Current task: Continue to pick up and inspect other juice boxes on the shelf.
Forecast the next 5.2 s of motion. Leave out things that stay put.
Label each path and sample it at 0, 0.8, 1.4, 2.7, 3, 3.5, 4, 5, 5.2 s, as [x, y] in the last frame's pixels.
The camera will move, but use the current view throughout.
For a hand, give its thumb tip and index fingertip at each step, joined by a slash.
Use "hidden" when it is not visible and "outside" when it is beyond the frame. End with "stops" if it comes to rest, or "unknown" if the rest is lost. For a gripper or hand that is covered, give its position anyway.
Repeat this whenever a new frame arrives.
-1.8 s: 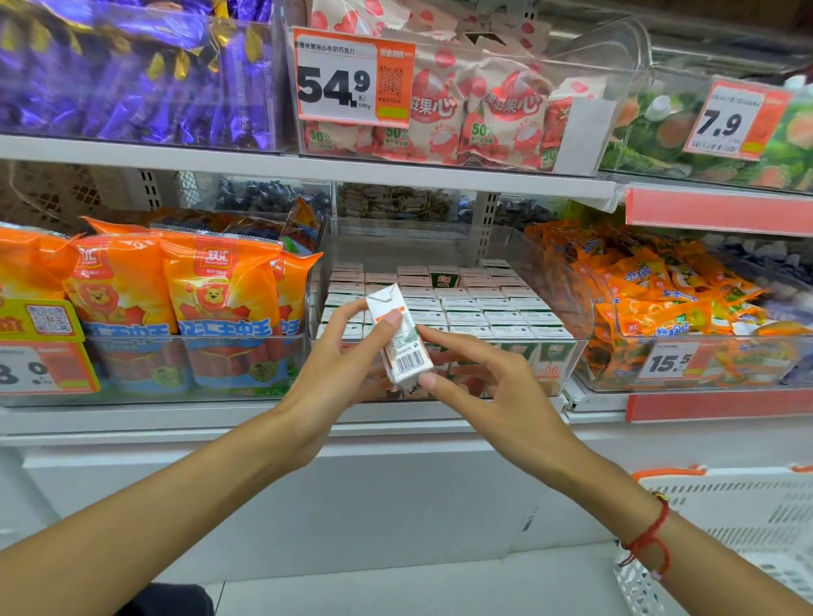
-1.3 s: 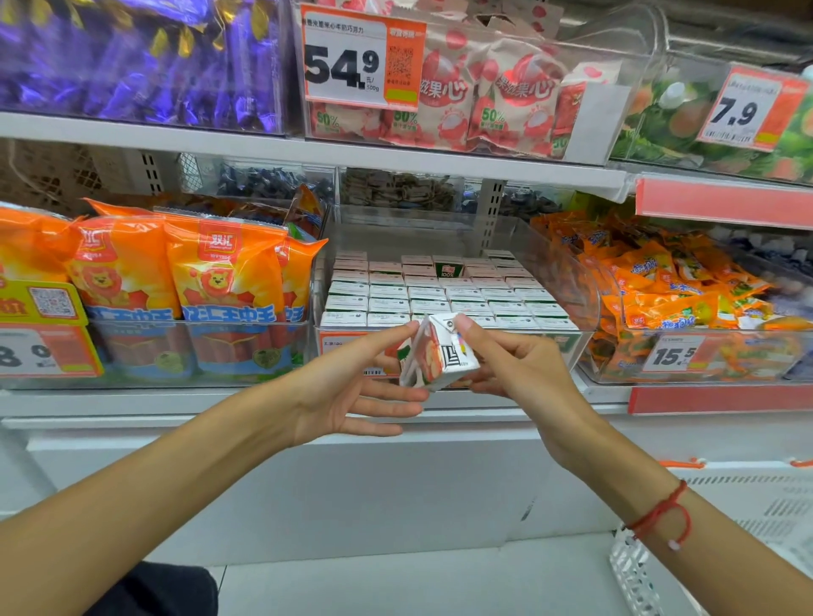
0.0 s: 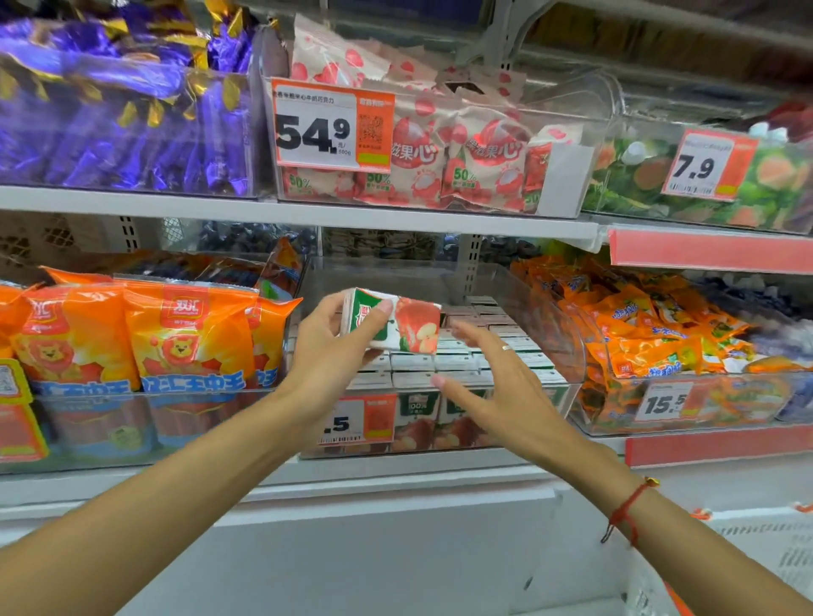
green and white apple juice box: [394, 323] [435, 307] [431, 322] hidden hidden hidden hidden hidden hidden
green and white apple juice box: hidden hidden hidden [438, 436] [442, 433] [434, 438] [415, 408] [423, 411] [414, 403]
left hand: [385, 304]/[378, 294] [451, 319]/[450, 291] [442, 307]/[433, 297] [428, 366]/[413, 357] [441, 417]/[428, 406] [431, 414]/[426, 405] [409, 380]/[397, 370] [423, 398]/[415, 389] [406, 382]/[408, 372]
right hand: [433, 375]/[445, 320] [478, 361]/[470, 355] [478, 364]/[469, 356] [438, 405]/[421, 425] [451, 399]/[428, 423] [453, 392]/[434, 413] [411, 440]/[427, 391] [404, 452]/[439, 405] [431, 421]/[426, 400]

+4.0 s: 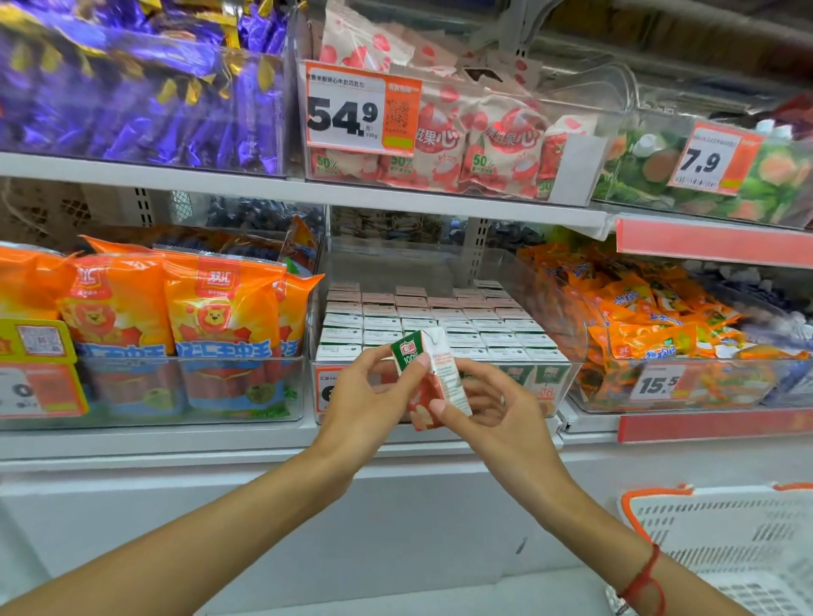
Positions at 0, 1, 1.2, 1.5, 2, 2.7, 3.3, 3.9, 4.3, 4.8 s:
green and white apple juice box: [431, 377] [438, 380] [430, 373] [431, 373] [440, 360] [441, 362] [435, 375] [447, 384] [442, 370] [449, 342]
left hand: [427, 351]/[416, 342] [439, 367]/[433, 359] [425, 353]/[425, 344] [420, 356]/[423, 347] [453, 394]/[442, 326] [463, 395]/[436, 343] [435, 356]/[424, 330] [427, 355]/[417, 401] [428, 354]/[417, 343] [416, 316]/[447, 336]
right hand: [428, 405]/[443, 362] [420, 416]/[452, 376] [448, 388]/[441, 371] [449, 397]/[437, 385] [438, 420]/[441, 366] [472, 375]/[458, 359] [438, 409]/[442, 341] [479, 356]/[456, 381] [475, 364]/[447, 347] [446, 390]/[466, 330]

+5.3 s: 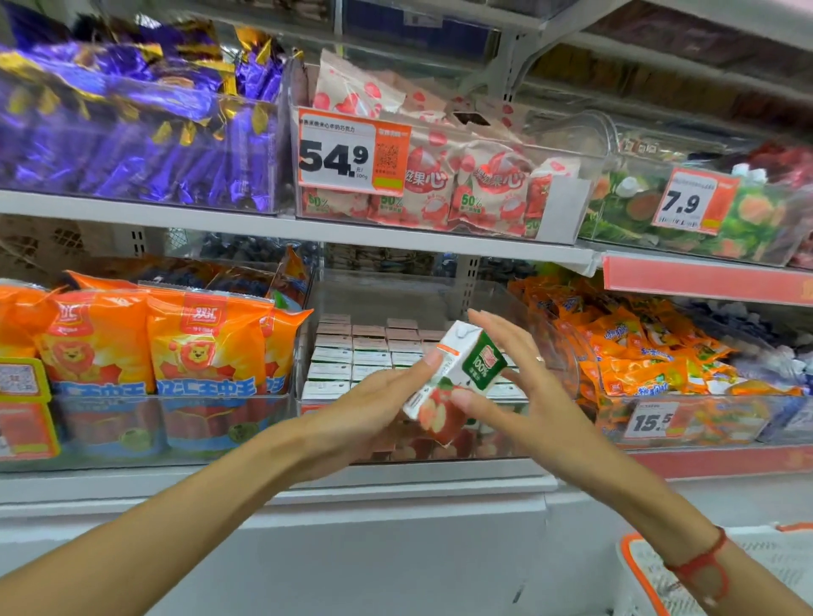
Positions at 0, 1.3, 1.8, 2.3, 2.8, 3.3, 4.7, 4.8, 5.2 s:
green and white apple juice box: [455, 382] [432, 310] [430, 325] hidden hidden hidden hidden hidden hidden
green and white apple juice box: hidden hidden hidden [501, 422] [501, 422] [499, 423] [435, 437] [435, 436] [410, 431]
left hand: [452, 354]/[477, 387] [401, 360]/[401, 347] [401, 359]/[401, 347] [401, 364]/[408, 365] [509, 394]/[504, 389] [503, 397]/[472, 382] [425, 411]/[420, 395] [424, 413]/[419, 393] [389, 409]/[401, 397]
right hand: [457, 394]/[460, 317] [428, 311]/[423, 284] [422, 333]/[417, 319] [466, 374]/[456, 359] [534, 428]/[519, 388] [534, 433]/[520, 383] [457, 389]/[428, 395] [458, 388]/[423, 399] [423, 437]/[427, 393]

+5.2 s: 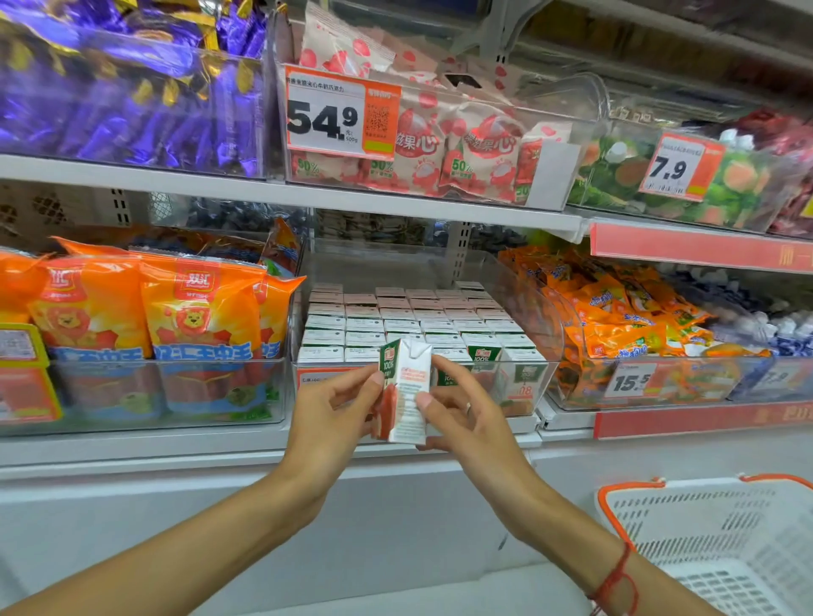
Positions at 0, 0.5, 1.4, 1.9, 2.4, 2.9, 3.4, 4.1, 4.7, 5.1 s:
green and white apple juice box: [403, 390] [395, 375] [397, 393] [407, 384] [394, 367] [402, 412] [405, 373] [420, 369] [498, 329] [484, 374]
left hand: [383, 370]/[394, 359] [376, 347]/[414, 360] [410, 368]/[421, 397] [425, 419]/[412, 348] [401, 357]/[380, 335] [402, 369]/[427, 434] [404, 357]/[392, 338] [427, 366]/[419, 346] [415, 385]/[421, 345] [414, 385]/[419, 346]
right hand: [415, 395]/[418, 355] [405, 397]/[417, 354] [378, 444]/[407, 350] [438, 386]/[416, 369] [410, 405]/[400, 347] [415, 379]/[404, 391] [410, 404]/[415, 364] [410, 409]/[436, 323] [487, 340]/[522, 300] [472, 350]/[474, 343]

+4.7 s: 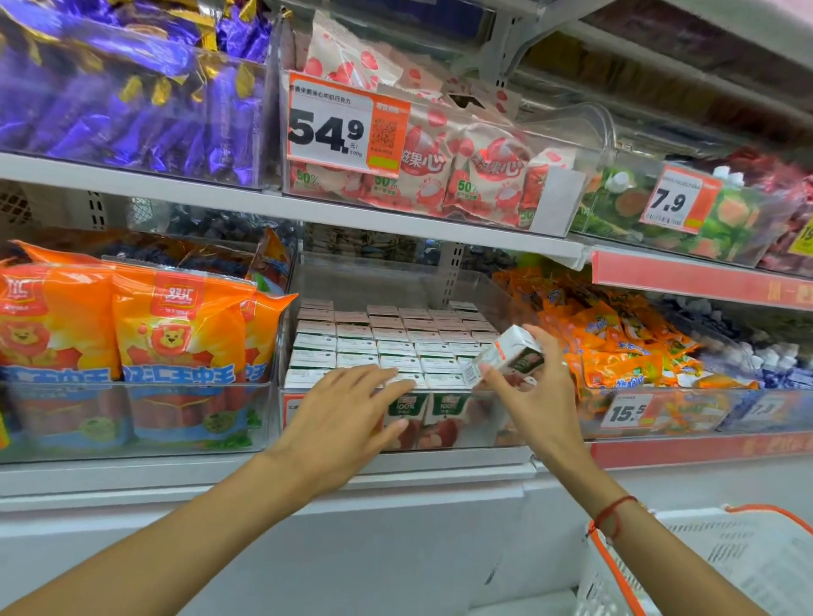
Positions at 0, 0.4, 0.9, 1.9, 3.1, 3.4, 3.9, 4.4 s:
green and white apple juice box: [504, 359] [489, 407] [489, 407] [489, 407] [489, 407] [489, 407] hidden hidden
green and white apple juice box: [483, 377] [483, 377] [483, 377] [498, 364] [412, 422] [408, 416] stops
left hand: [412, 414]/[417, 371] [410, 414]/[415, 371] [408, 410]/[416, 368] [386, 400]/[393, 369] [404, 409]/[412, 412] [401, 402]/[391, 394] [411, 396]/[421, 395] [402, 390]/[420, 394]
right hand: [486, 366]/[522, 326] [470, 376]/[470, 368] [474, 367]/[465, 359] [510, 326]/[502, 312] [432, 438]/[422, 394] [425, 461]/[427, 393] [431, 423]/[436, 378] [427, 421]/[410, 402]

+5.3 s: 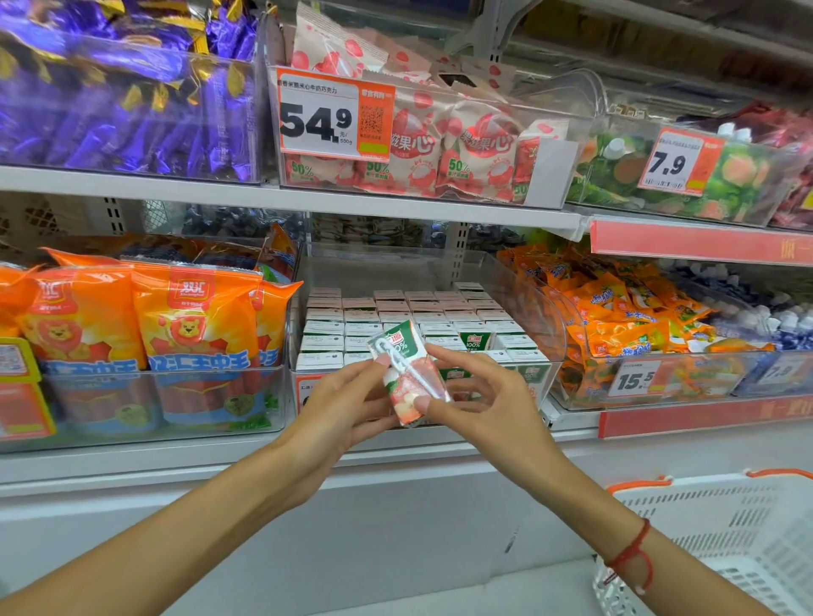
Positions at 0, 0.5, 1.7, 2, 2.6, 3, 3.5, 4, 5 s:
green and white apple juice box: [410, 372] [412, 368] [428, 377] [437, 392] [440, 366] [447, 364] [400, 323] [484, 317] [485, 343]
left hand: [395, 352]/[413, 355] [432, 399]/[411, 327] [415, 355]/[422, 375] [423, 361]/[412, 408] [456, 403]/[413, 321] [405, 347]/[424, 358] [378, 322]/[371, 314] [482, 316]/[487, 283] [405, 363]/[414, 350]
right hand: [413, 400]/[421, 341] [441, 379]/[439, 382] [455, 354]/[441, 366] [454, 344]/[454, 392] [464, 343]/[426, 363] [462, 389]/[452, 335] [479, 370]/[487, 334] [497, 373]/[495, 349] [499, 319]/[494, 303]

